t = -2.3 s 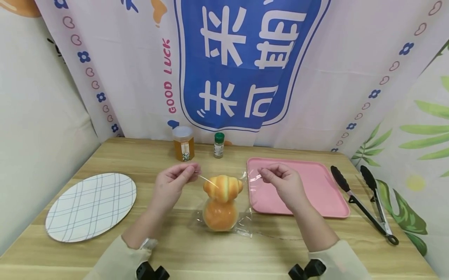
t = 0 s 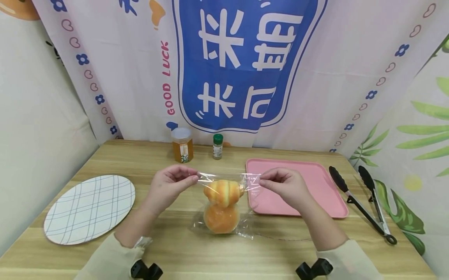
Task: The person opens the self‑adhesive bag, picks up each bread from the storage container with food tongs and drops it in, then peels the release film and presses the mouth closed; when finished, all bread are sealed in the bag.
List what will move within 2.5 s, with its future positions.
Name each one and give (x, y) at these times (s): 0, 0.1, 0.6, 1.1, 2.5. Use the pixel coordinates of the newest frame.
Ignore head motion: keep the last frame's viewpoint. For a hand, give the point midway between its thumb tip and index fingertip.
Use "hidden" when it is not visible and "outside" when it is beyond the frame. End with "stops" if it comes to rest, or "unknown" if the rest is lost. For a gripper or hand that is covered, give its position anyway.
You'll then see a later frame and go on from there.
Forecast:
right hand: (254, 181) (254, 180) (256, 176) (255, 178) (241, 182)

